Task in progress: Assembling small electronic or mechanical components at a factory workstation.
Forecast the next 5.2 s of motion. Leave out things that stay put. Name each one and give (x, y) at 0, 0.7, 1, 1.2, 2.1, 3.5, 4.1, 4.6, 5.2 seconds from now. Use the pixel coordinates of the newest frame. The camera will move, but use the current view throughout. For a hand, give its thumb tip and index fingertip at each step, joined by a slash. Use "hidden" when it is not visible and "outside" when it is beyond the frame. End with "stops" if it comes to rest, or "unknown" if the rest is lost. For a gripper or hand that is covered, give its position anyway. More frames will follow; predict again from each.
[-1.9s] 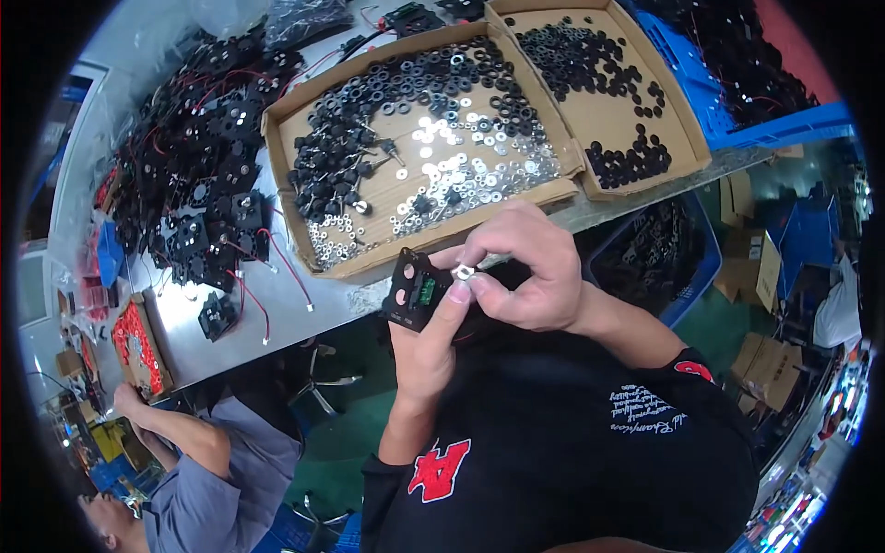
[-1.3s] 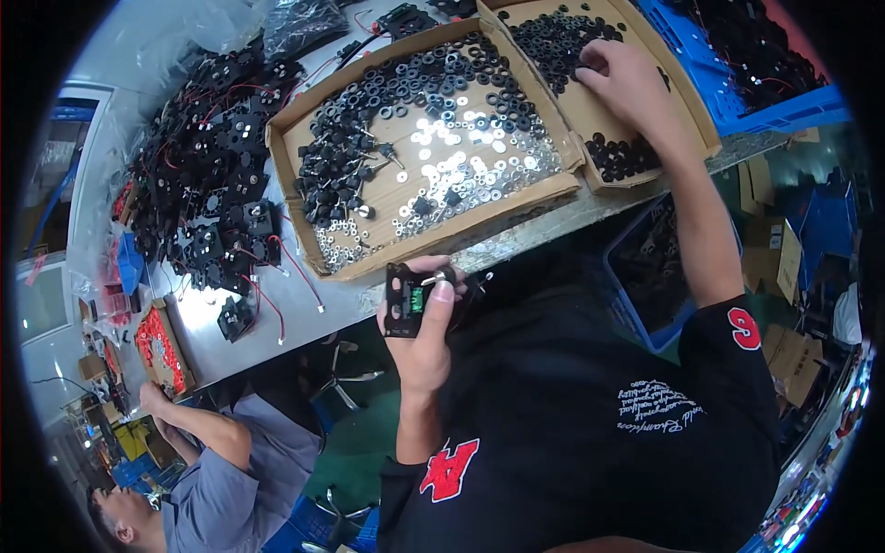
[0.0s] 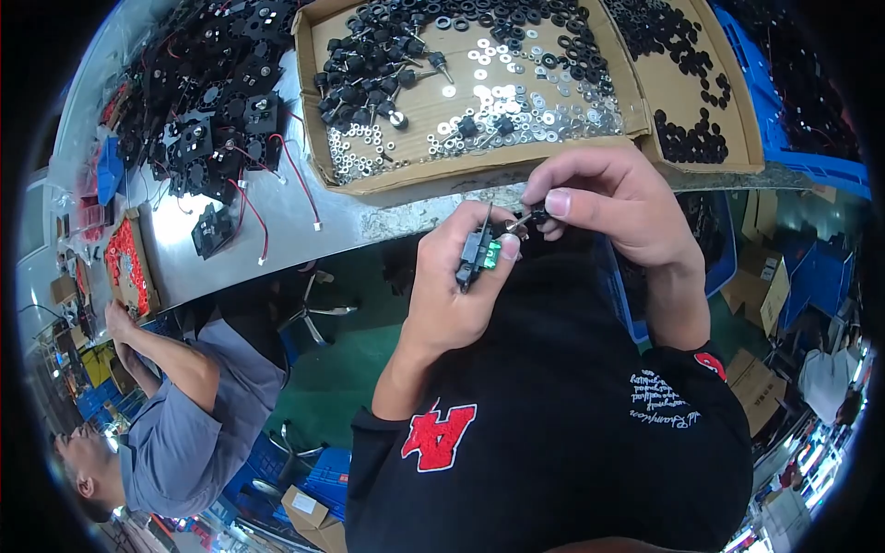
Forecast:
black plastic panel with red wire: (476, 252) (471, 215) (466, 223) (478, 224) (494, 209) (457, 233) (458, 224) (467, 227) (479, 225)
black knob with threaded stud: (532, 217) (515, 216) (551, 183) (527, 194) (502, 200) (474, 216) (474, 198) (484, 198) (496, 198)
black insulating washer: (539, 216) (550, 191) (554, 181) hidden hidden hidden hidden hidden hidden
silver flat washer: hidden hidden hidden hidden hidden (565, 86) (526, 142) (485, 202) (496, 197)
left hand: (518, 237)/(509, 229) (507, 231)/(512, 201) (474, 238)/(514, 185) (449, 218)/(503, 192) (495, 205)/(498, 183) (481, 233)/(465, 194) (467, 220)/(469, 195) (479, 221)/(479, 195) (498, 220)/(500, 195)
right hand: (557, 197)/(533, 189) (528, 222)/(512, 193) (567, 181)/(543, 153) (531, 218)/(515, 179) (542, 201)/(519, 179) (579, 84)/(586, 75) (537, 156)/(537, 133) (508, 218)/(495, 198) (525, 206)/(508, 184)

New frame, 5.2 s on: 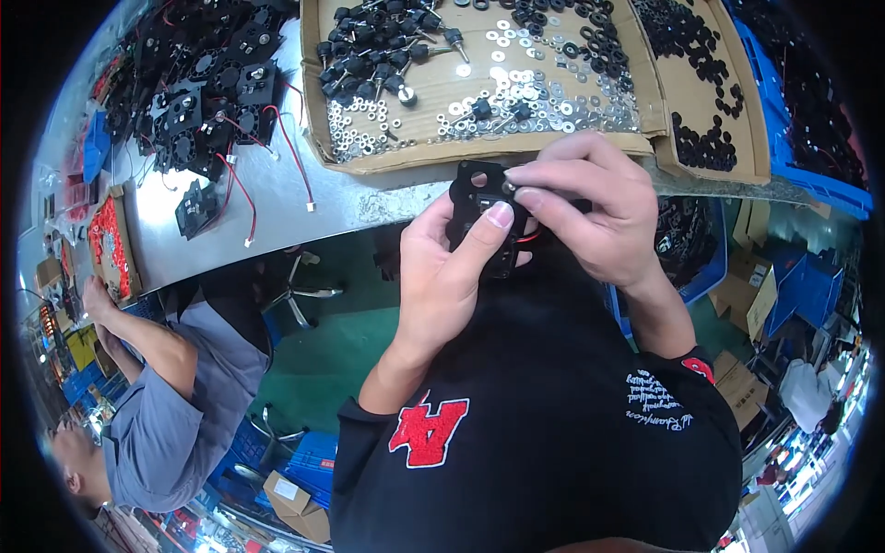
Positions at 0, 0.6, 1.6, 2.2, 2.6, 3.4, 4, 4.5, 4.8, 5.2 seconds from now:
black plastic panel with red wire: (487, 214) (452, 224) (402, 232) (446, 217) (474, 204) (418, 192) (449, 209) (414, 232) (407, 220) (409, 227)
black knob with threaded stud: (507, 187) (467, 195) (411, 198) hidden hidden (437, 170) (461, 172) (430, 186) stops
silver flat washer: (509, 185) (467, 195) (411, 198) hidden hidden hidden hidden hidden hidden hidden
left hand: (510, 210)/(510, 184) (470, 229)/(462, 187) (408, 225)/(417, 197) (472, 220)/(446, 178) (492, 205)/(469, 148) (431, 195)/(416, 160) (438, 199)/(468, 175) (375, 205)/(467, 167) (367, 211)/(452, 168) (366, 213)/(453, 169)
right hand: (537, 197)/(524, 173) (518, 68)/(518, 56) (492, 108)/(479, 86) (495, 190)/(495, 171) (519, 181)/(517, 163) (625, 55)/(623, 46) (624, 51)/(618, 41) (592, 20)/(583, 9) (613, 36)/(604, 30) (611, 45)/(612, 38)

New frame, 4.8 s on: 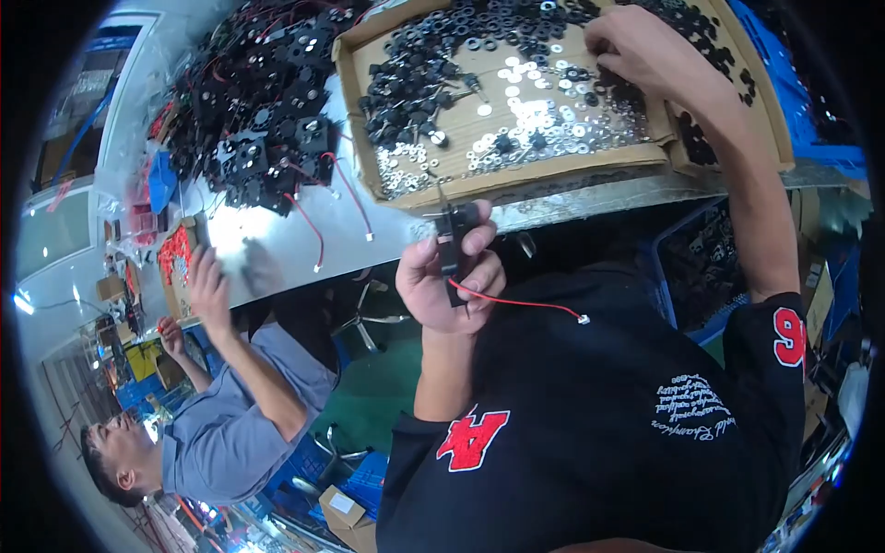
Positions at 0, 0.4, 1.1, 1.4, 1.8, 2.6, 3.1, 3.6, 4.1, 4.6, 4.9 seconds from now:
black plastic panel with red wire: (449, 245) (453, 251) (479, 244) (499, 236) (515, 231) (514, 236) (500, 235) (502, 232) (509, 231) (515, 226) (519, 233)
black knob with threaded stud: (462, 214) (463, 217) (485, 215) (509, 204) (536, 208) (530, 212) (516, 207) (520, 205) (527, 204) (537, 200) (538, 208)
black insulating ring: hidden hidden hidden hidden (535, 203) (529, 212) (515, 207) (519, 205) (526, 204) (534, 201) hidden
silver flat washer: hidden hidden hidden hidden hidden hidden hidden (568, 117) (570, 134) (548, 196) (538, 207)
left hand: (416, 238)/(484, 198) (415, 240)/(486, 199) (453, 233)/(504, 205) (497, 232)/(511, 213) (526, 232)/(522, 201) (519, 238)/(518, 205) (503, 235)/(504, 203) (506, 232)/(506, 200) (516, 231)/(514, 202) (528, 225)/(521, 195) (532, 234)/(526, 205)
right hand: (614, 51)/(607, 47) (615, 61)/(617, 52) (613, 61)/(607, 47) (614, 58)/(620, 50) (562, 207)/(551, 191) (566, 102)/(566, 85) (566, 90)/(564, 72) (577, 110)/(560, 111) (580, 129)/(562, 127) (571, 203)/(557, 188) (557, 219)/(549, 199)

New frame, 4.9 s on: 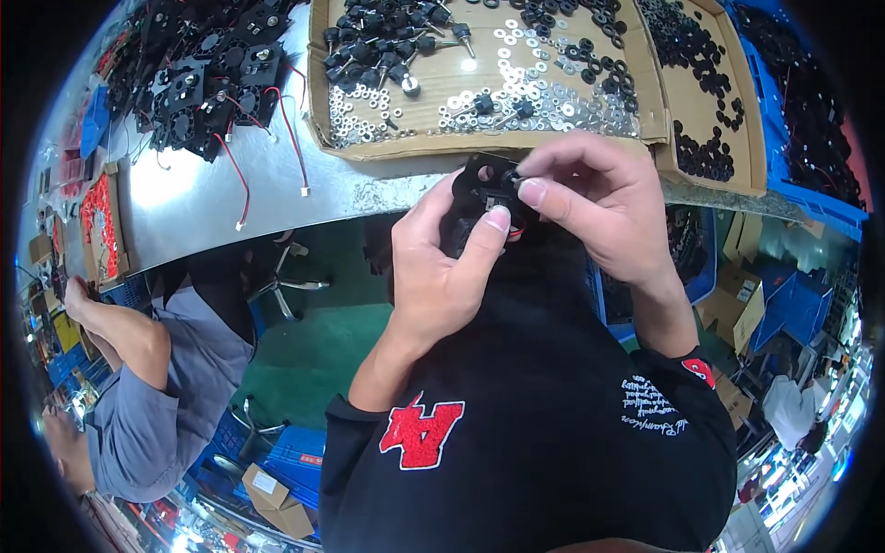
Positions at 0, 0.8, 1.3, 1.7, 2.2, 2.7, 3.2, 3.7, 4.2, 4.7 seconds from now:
black plastic panel with red wire: (485, 205) (452, 221) (430, 222) (402, 229) (400, 202) (414, 203) (446, 210) (443, 206) (464, 200) (463, 197)
black knob with threaded stud: (512, 180) (469, 193) (435, 193) (423, 198) (415, 176) (425, 176) (447, 172) (466, 170) (465, 161) (470, 158)
silver flat washer: (516, 178) (469, 193) (437, 192) (433, 187) (429, 181) (424, 174) hidden hidden hidden hidden
small silver nut: hidden hidden hidden hidden (541, 175) (499, 184) (495, 177) stops
left hand: (502, 208)/(496, 174) (450, 211)/(466, 196) (403, 206)/(458, 179) (361, 218)/(452, 172) (346, 198)/(447, 157) (411, 199)/(428, 166) (465, 208)/(456, 175) (470, 204)/(438, 164) (484, 195)/(450, 142) (484, 193)/(461, 141)
right hand: (537, 195)/(530, 172) (612, 114)/(613, 103) (607, 89)/(612, 84) (617, 100)/(648, 110) (566, 187)/(555, 173) (525, 200)/(515, 175) (501, 205)/(496, 176) (512, 193)/(509, 166) (508, 183)/(514, 159) (511, 178)/(517, 161)

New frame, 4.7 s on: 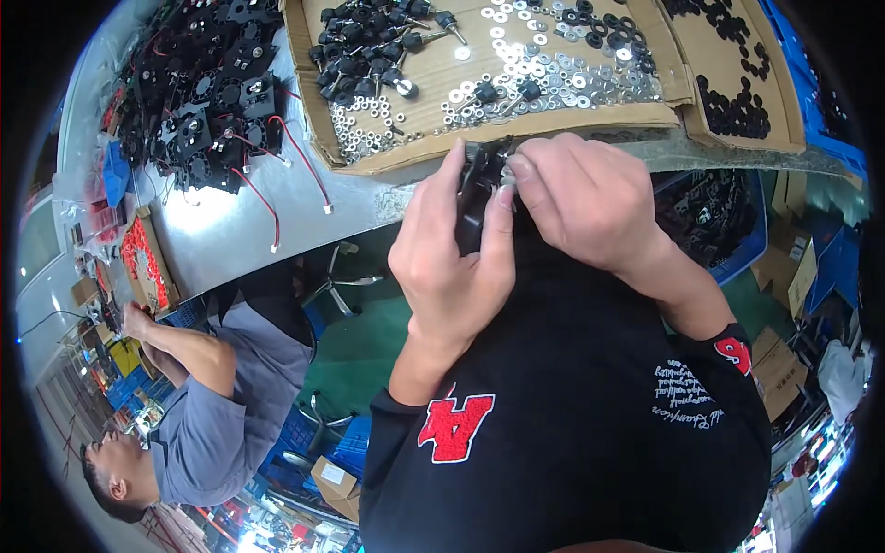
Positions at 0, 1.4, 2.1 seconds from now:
left hand: (500, 189)/(464, 141) (485, 198)/(456, 142) (483, 193)/(453, 140)
right hand: (527, 168)/(530, 150) (503, 207)/(524, 160) (502, 206)/(521, 158)

